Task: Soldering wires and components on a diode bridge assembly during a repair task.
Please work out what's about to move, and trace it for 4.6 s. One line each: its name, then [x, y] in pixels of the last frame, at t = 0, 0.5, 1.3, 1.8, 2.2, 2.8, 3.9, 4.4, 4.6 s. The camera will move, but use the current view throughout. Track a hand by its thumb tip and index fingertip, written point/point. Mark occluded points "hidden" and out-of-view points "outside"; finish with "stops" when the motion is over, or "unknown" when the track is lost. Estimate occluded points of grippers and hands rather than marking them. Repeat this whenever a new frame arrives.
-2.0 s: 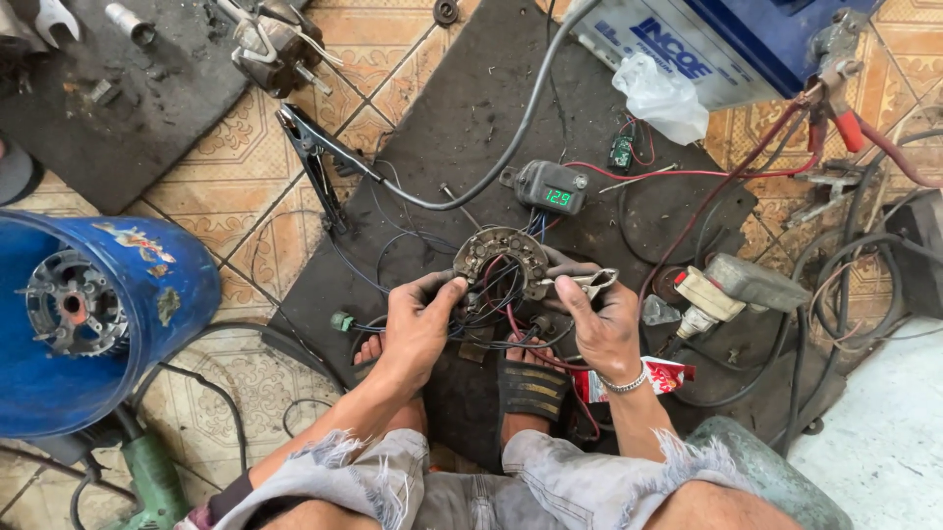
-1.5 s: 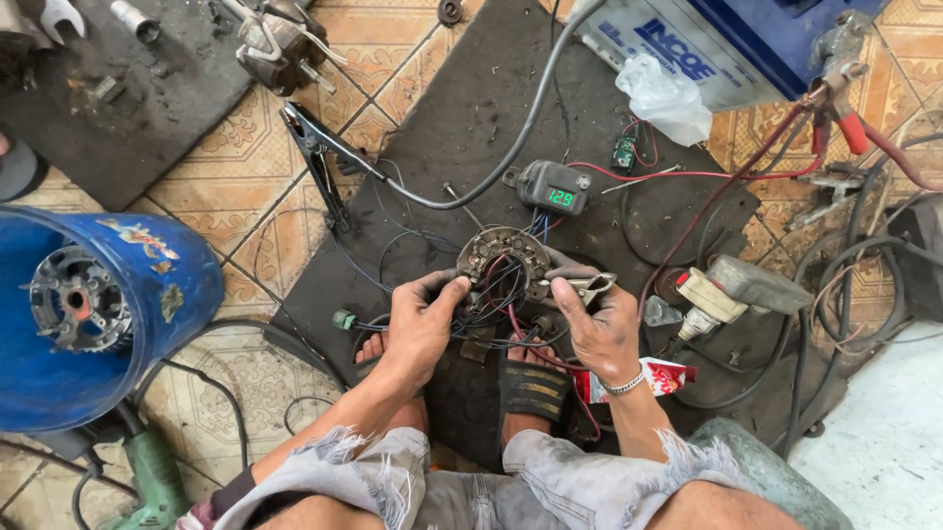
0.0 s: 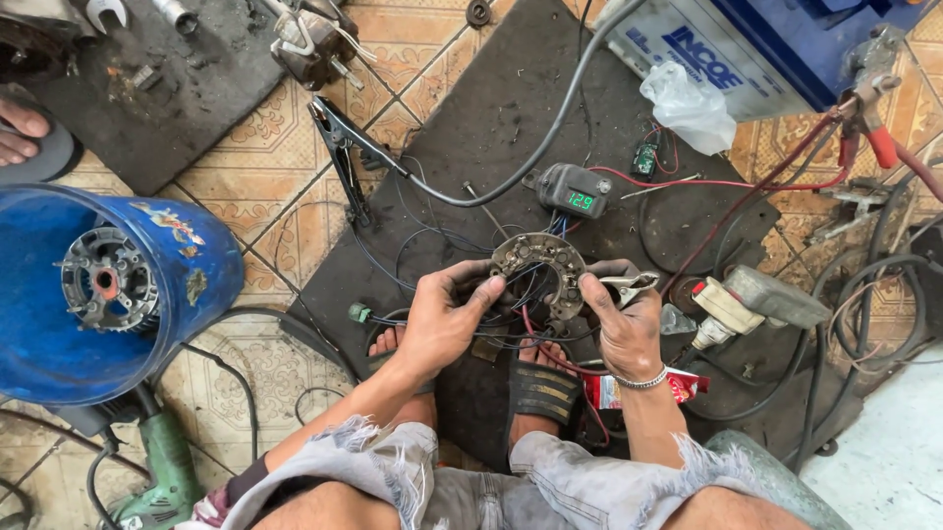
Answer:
horseshoe-shaped metal diode bridge: [551, 250] [550, 253] [525, 257] [524, 263] [520, 272] [540, 314] [555, 402] stops
metal pliers-like clamp: [628, 284] [616, 290] [589, 302] [583, 307] [586, 312] [658, 271] [646, 310] [616, 330] [611, 331]
left hand: [503, 281]/[505, 269] [497, 272]/[502, 265] [475, 256]/[482, 242] [475, 256]/[482, 241] [463, 250]/[476, 249] [478, 272]/[487, 280] [518, 329]/[522, 342] [518, 341]/[528, 348] [519, 340]/[529, 348]
right hand: [579, 279]/[585, 276] [580, 284]/[581, 279] [566, 293]/[555, 300] [559, 303]/[548, 300] [582, 302]/[548, 303] [679, 253]/[644, 241] [660, 327]/[654, 308] [617, 346]/[617, 323] [610, 348]/[612, 327]

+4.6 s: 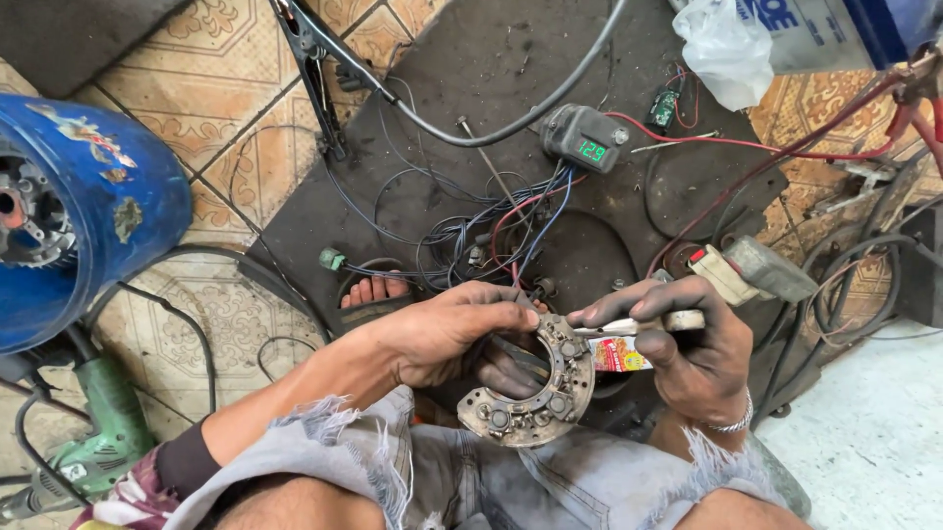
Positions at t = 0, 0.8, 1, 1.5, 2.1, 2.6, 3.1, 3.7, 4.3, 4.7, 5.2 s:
horseshoe-shaped metal diode bridge: [563, 395] [557, 391] [556, 389] [554, 388] [549, 384] [551, 383] [550, 383] [548, 381] [544, 366] [545, 352] [541, 337]
metal pliers-like clamp: [645, 324] [630, 325] [623, 325] [610, 319] [603, 317] [619, 321] [613, 323] [615, 315] [599, 317] [614, 297] [610, 298]
left hand: [529, 317]/[538, 325] [530, 321]/[530, 329] [528, 322]/[526, 330] [534, 325]/[531, 333] [529, 319]/[523, 327] [534, 319]/[528, 327] [531, 316]/[524, 324] [530, 312]/[523, 319] [513, 304]/[508, 309] [519, 302]/[510, 304] [521, 292]/[512, 293]
right hand: [644, 345]/[645, 317] [612, 348]/[625, 324] [602, 347]/[616, 325] [597, 334]/[604, 322] [572, 322]/[586, 315] [595, 327]/[608, 321] [579, 327]/[594, 324] [581, 321]/[597, 316] [559, 319]/[578, 317] [606, 290]/[611, 284] [580, 310]/[586, 289]

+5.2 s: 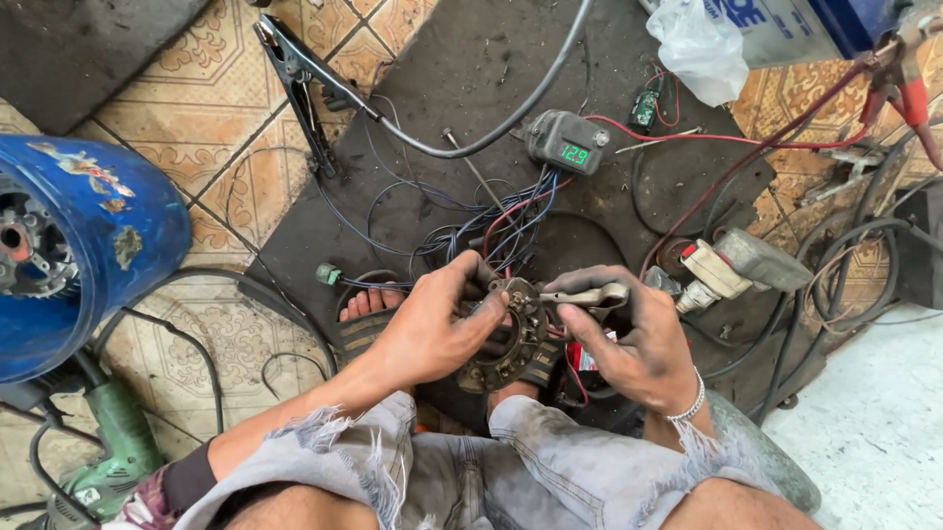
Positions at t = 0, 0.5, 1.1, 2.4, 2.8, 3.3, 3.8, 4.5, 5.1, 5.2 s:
horseshoe-shaped metal diode bridge: [526, 339] [520, 329] [519, 326] [521, 329] [521, 328] [522, 326] [519, 329] [513, 292] stops
metal pliers-like clamp: [589, 296] [571, 294] [570, 294] [576, 296] [574, 293] [577, 291] [561, 291] stops
left hand: [503, 296]/[496, 298] [504, 302]/[496, 296] [506, 311]/[498, 302] [506, 306]/[498, 300] [505, 305]/[495, 300] [504, 303]/[498, 297] [501, 295]/[496, 293] [485, 252]/[485, 258] [477, 258]/[479, 263] [481, 260]/[480, 265]
right hand: [561, 310]/[566, 289] [546, 312]/[545, 296] [545, 308]/[541, 306] [548, 308]/[542, 297] [549, 312]/[549, 303] [548, 312]/[546, 302] [541, 300]/[539, 290] stops

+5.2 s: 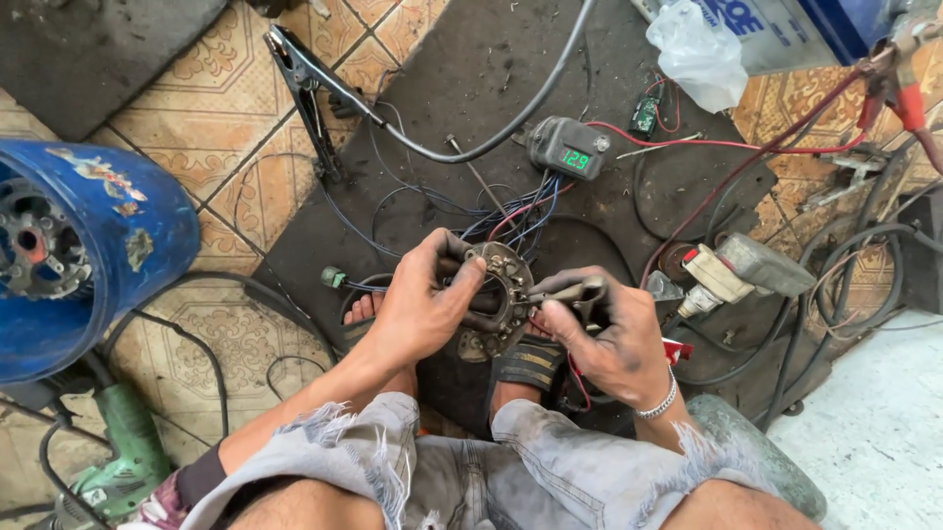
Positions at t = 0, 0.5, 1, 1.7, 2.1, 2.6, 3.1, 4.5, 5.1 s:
horseshoe-shaped metal diode bridge: [514, 299] [519, 300] [517, 295] [517, 295] [520, 298] [519, 298] [516, 297] [510, 264] [508, 259]
metal pliers-like clamp: [572, 291] [574, 286] [582, 292] [572, 288] [570, 285] [580, 291] [574, 295] [559, 307] [551, 299]
left hand: [485, 262]/[485, 268] [489, 262]/[488, 268] [491, 259]/[489, 264] [490, 259]/[489, 264] [494, 265]/[494, 269] [490, 258]/[493, 265] [483, 259]/[485, 266] [454, 227]/[461, 238] [461, 225]/[467, 235]
right hand: [546, 303]/[545, 294] [548, 300]/[547, 292] [552, 302]/[549, 292] [547, 304]/[544, 293] [546, 296]/[544, 289] [549, 306]/[548, 298] [544, 304]/[543, 296] [533, 315]/[530, 304] [519, 311]/[519, 300]

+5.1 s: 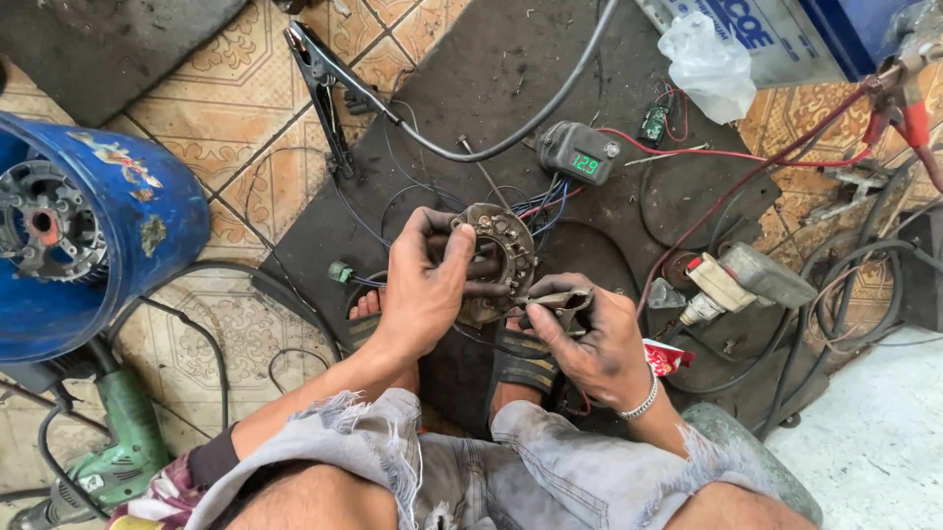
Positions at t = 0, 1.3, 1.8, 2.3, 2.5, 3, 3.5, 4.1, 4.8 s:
metal pliers-like clamp: [560, 300] [582, 289] [564, 297] [568, 298] [567, 297] [564, 296] [581, 289] [578, 287] [567, 298]
right hand: [528, 311]/[528, 300] [548, 298]/[548, 287] [532, 309]/[533, 294] [537, 306]/[539, 297] [535, 306]/[536, 296] [529, 308]/[529, 296] [546, 294]/[544, 288] [541, 293]/[543, 285] [536, 306]/[537, 295]

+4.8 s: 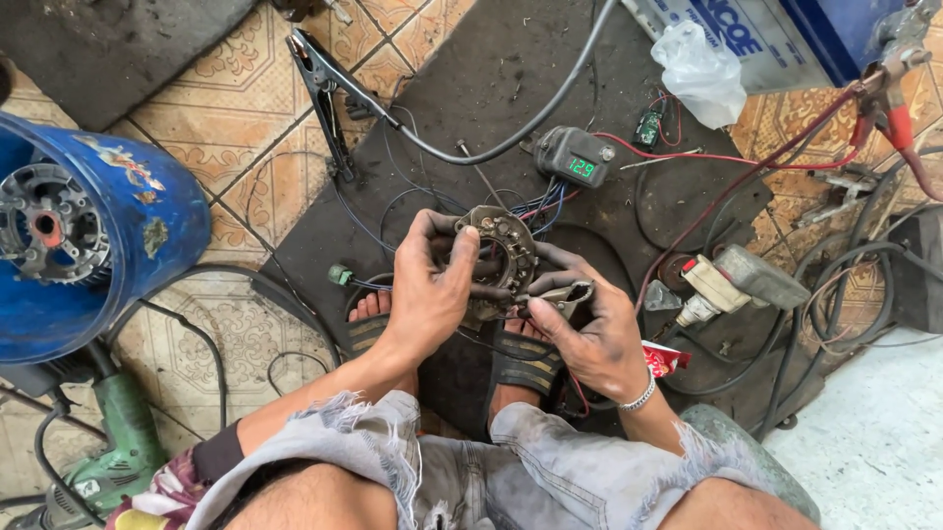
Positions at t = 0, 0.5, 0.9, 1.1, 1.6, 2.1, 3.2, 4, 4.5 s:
horseshoe-shaped metal diode bridge: [520, 256] [525, 255] [530, 254] [510, 243] [535, 257] [561, 272] [555, 284] [564, 323] [555, 347]
metal pliers-like clamp: [563, 296] [581, 289] [601, 277] [621, 273] [596, 304] [616, 306] [602, 321] [607, 356] [602, 379]
left hand: [478, 231]/[476, 239] [485, 228]/[486, 236] [468, 222]/[475, 232] [448, 215]/[454, 223] [463, 223]/[472, 233] [481, 242]/[488, 252] [494, 264]/[507, 241] [518, 311]/[525, 270] [516, 306]/[523, 292]
right hand: [533, 304]/[533, 293] [545, 291]/[543, 283] [579, 275]/[572, 269] [600, 271]/[591, 267] [563, 293]/[550, 290] [569, 295]/[559, 306] [561, 323]/[553, 318] [548, 383]/[547, 362] [557, 412]/[535, 382]

